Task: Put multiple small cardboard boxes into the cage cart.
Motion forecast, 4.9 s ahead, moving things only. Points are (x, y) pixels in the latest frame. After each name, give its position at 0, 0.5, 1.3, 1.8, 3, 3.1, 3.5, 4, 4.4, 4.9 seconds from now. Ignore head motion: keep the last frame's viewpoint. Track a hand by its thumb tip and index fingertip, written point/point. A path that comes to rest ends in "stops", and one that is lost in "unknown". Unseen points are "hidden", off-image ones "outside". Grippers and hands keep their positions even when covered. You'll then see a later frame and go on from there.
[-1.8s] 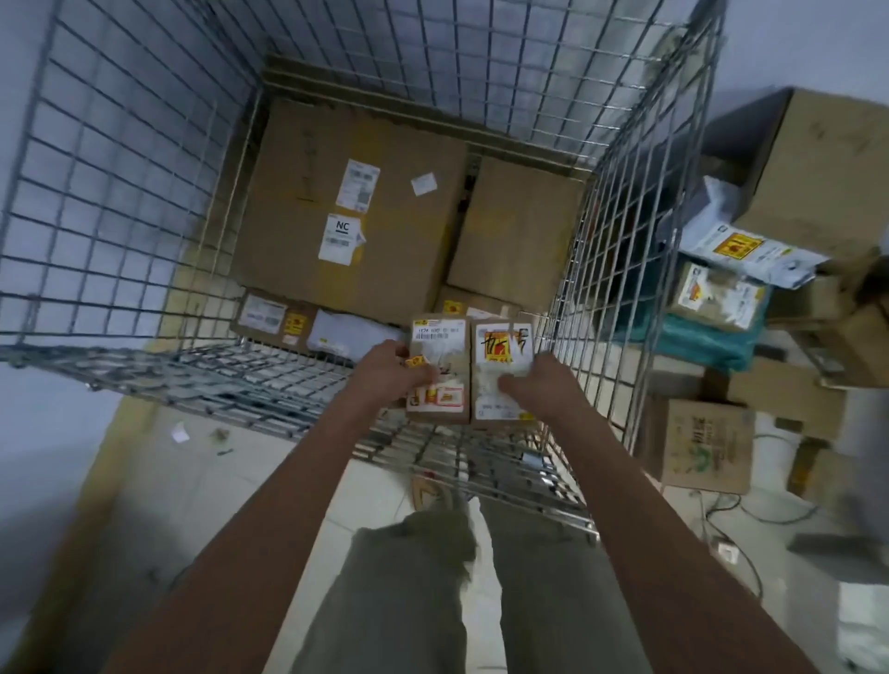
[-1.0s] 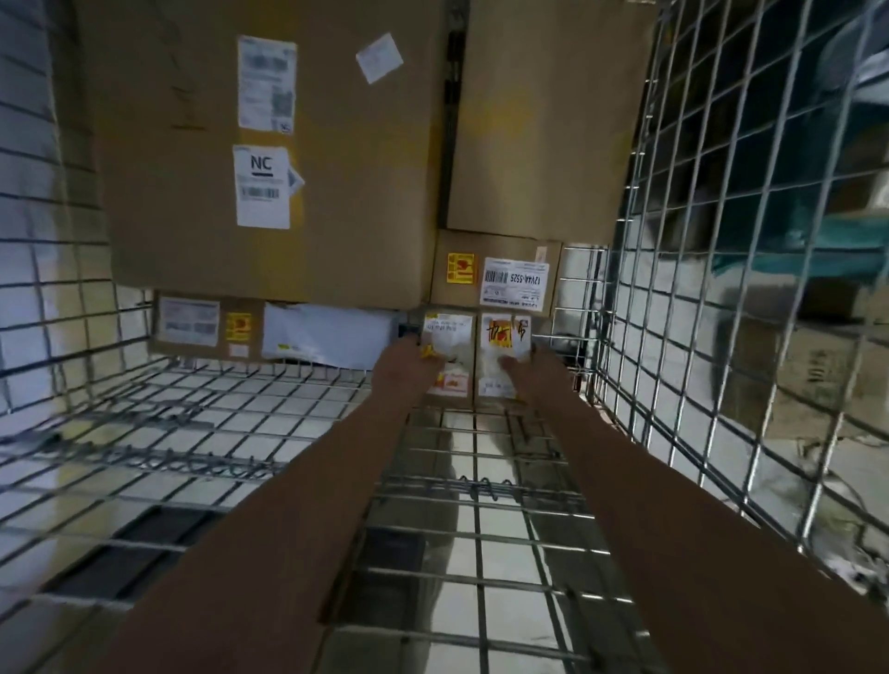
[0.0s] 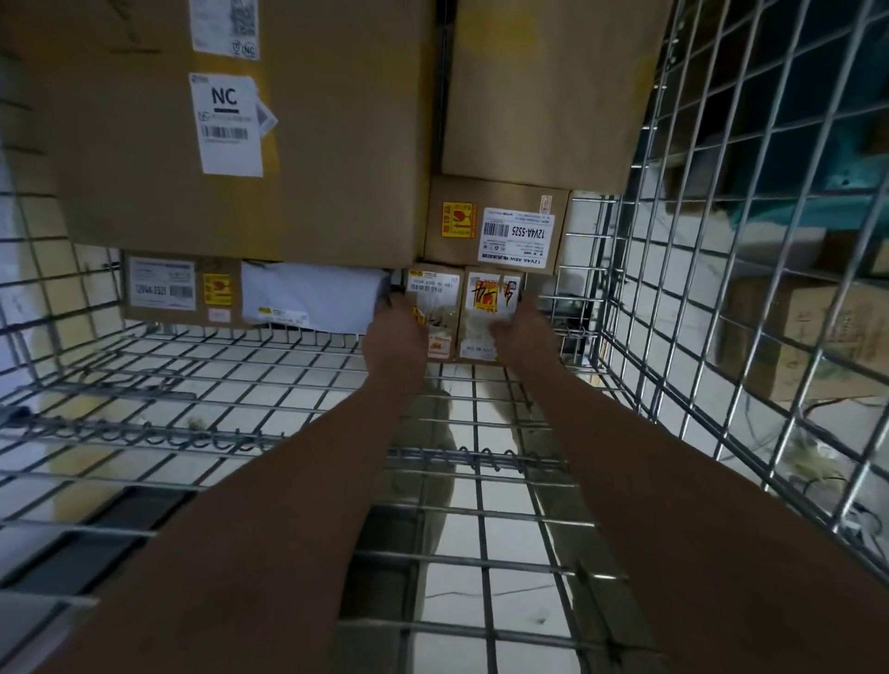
small box with white and red label: (433, 313) (442, 319) (458, 330) (458, 330) (458, 330) (458, 330) (458, 330) (458, 330) hidden hidden
left hand: (415, 326)/(397, 302) (538, 338)/(511, 263) outside outside outside outside outside unknown
right hand: (495, 324)/(517, 303) (565, 312)/(557, 292) outside outside outside outside outside unknown

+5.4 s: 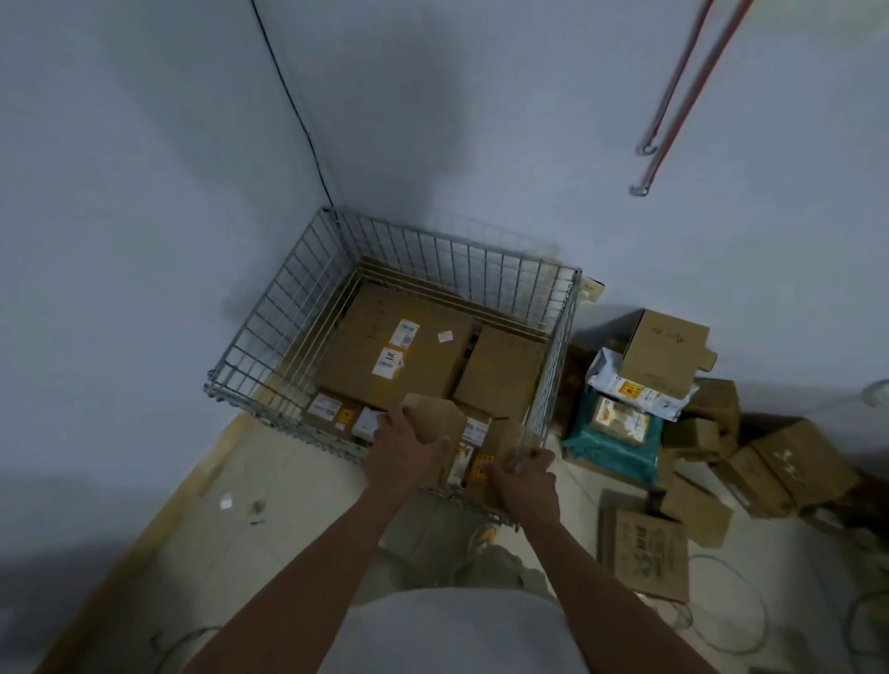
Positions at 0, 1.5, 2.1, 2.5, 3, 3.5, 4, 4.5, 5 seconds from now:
small plain brown box: (432, 431) (443, 431) (447, 438) (447, 439) (447, 444) (446, 443) (447, 447) (463, 419) (461, 417)
narrow brown box with yellow sticker: (499, 460) (471, 443) (478, 457) (480, 445) (476, 444) (473, 441) (474, 444) (467, 421) (467, 421)
left hand: (450, 437)/(399, 407) (452, 445)/(436, 420) (458, 447)/(439, 421) (457, 447)/(439, 423) (456, 456)/(440, 428) (455, 453)/(439, 426) (457, 456)/(439, 426) (461, 433)/(455, 401) (452, 425)/(468, 413)
right hand: (480, 461)/(534, 453) (475, 457)/(497, 449) (475, 461)/(484, 473) (480, 465)/(502, 456) (462, 468)/(497, 468) (456, 468)/(493, 469) (457, 476)/(491, 473) (473, 423)/(472, 426) (475, 417)/(471, 426)

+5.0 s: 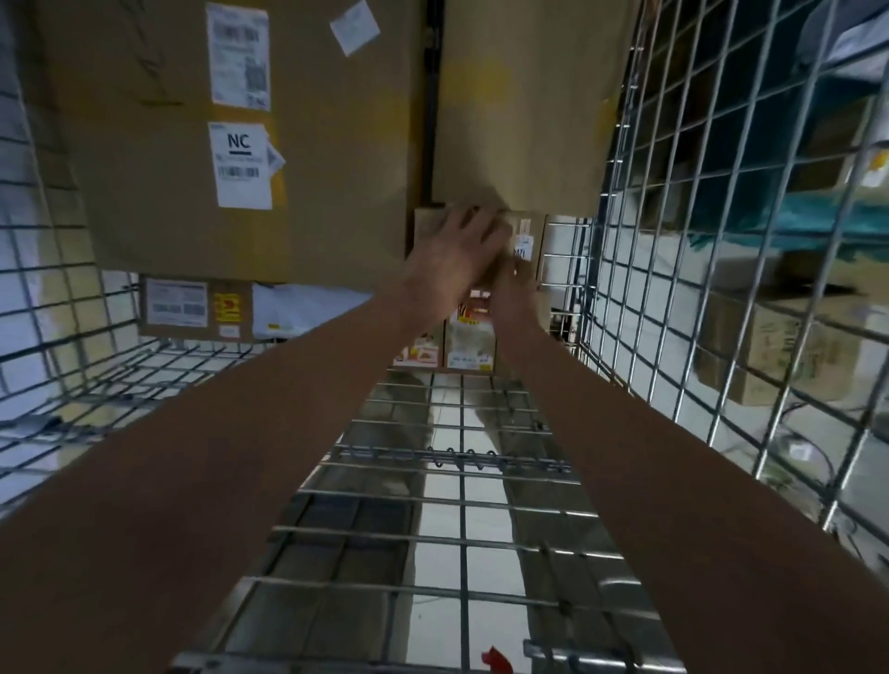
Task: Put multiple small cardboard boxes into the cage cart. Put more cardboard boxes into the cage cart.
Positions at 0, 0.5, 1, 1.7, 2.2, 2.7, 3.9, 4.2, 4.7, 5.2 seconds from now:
left hand: (455, 278)/(484, 240) (489, 305)/(484, 244) unknown
right hand: (504, 249)/(494, 262) (518, 273)/(546, 273) unknown

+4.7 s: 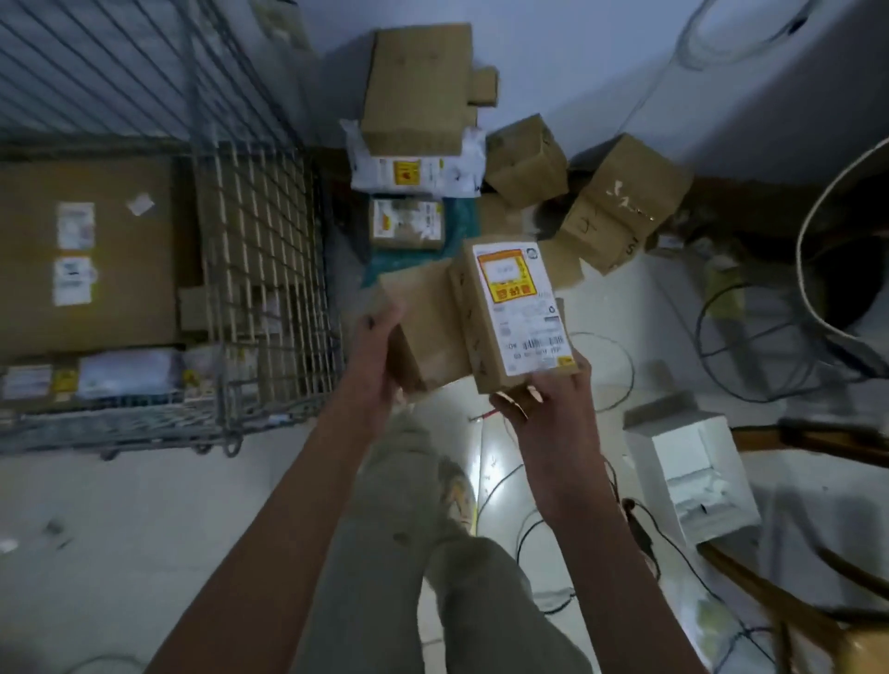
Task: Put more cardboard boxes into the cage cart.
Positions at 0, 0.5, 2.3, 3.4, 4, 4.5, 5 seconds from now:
small plain cardboard box: (425, 325) (94, 359) outside outside outside stops
small box with white label and orange square sticker: (514, 313) (168, 322) (74, 391) (178, 370) (184, 365) stops
left hand: (404, 285)/(406, 294) outside/(25, 320) outside outside (20, 301)/(23, 280) (138, 347)/(169, 282) (573, 391)/(531, 424)
right hand: (528, 374)/(542, 338) (198, 394)/(233, 361) (85, 390)/(106, 363) (153, 382)/(198, 380) (86, 328)/(129, 335) (170, 352)/(212, 302) (555, 413)/(608, 364)

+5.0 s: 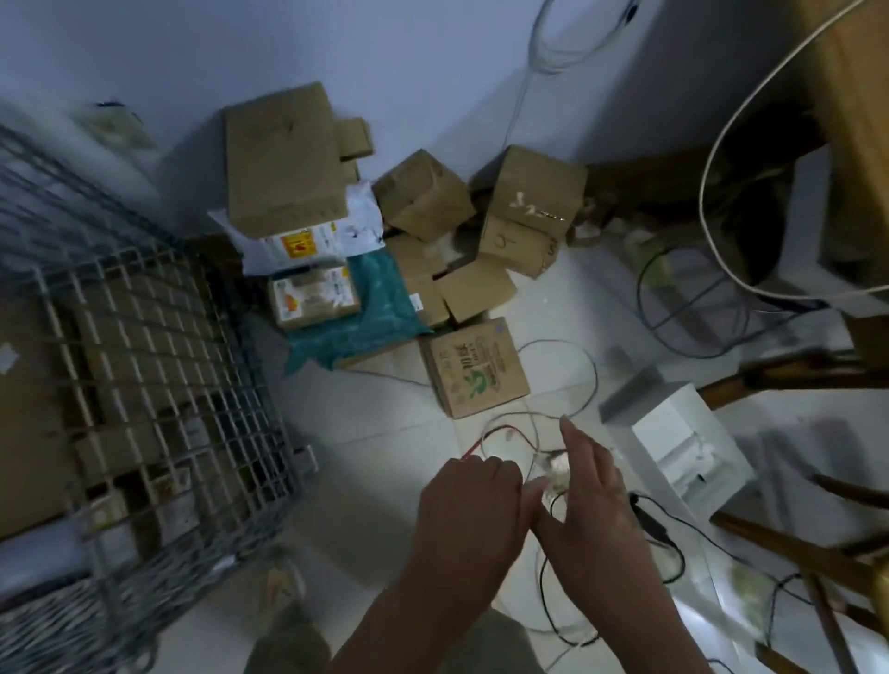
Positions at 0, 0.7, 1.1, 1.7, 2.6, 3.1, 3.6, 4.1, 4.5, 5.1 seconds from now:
medium taped box with printed stamp: (422, 195) (422, 195) (429, 184) (439, 207) (477, 210) (396, 241) outside hidden outside outside
medium brown box with torn white tape: (536, 193) (536, 193) (539, 180) (527, 221) stops
left hand: (533, 461)/(501, 506) (462, 250)/(441, 239) (441, 199)/(437, 164) (429, 212)/(434, 172) (452, 208)/(428, 194) (359, 212)/(326, 225) unknown
right hand: (522, 487)/(562, 412) (487, 286)/(506, 278) (536, 187)/(567, 165) (514, 211)/(534, 192) (516, 185)/(513, 204) (463, 211)/(474, 227) unknown

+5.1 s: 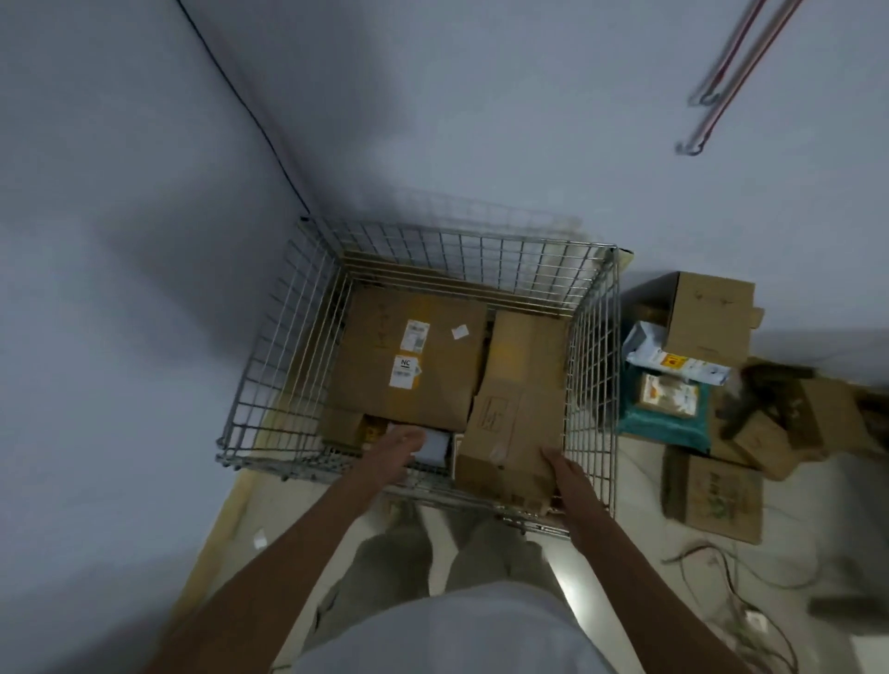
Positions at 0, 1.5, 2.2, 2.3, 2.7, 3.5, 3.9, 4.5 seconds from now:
medium taped box with printed stamp: (508, 442) (507, 324) (524, 330) (524, 330) hidden hidden hidden hidden
medium brown box with torn white tape: (831, 414) (831, 414) (831, 414) (831, 414) (831, 414) (816, 408) (798, 413) (813, 458)
left hand: (423, 431)/(423, 432) (489, 353)/(477, 341) (610, 420)/(627, 370) (656, 441)/(677, 396) (816, 494)/(819, 456) (799, 437)/(794, 420) (767, 428)/(762, 413) (838, 462)/(816, 461)
right hand: (540, 448)/(540, 459) (523, 345)/(542, 339) (617, 417)/(634, 371) (665, 444)/(688, 394) (834, 492)/(852, 455) (846, 423)/outside (804, 429)/(847, 409) (839, 466)/(878, 468)

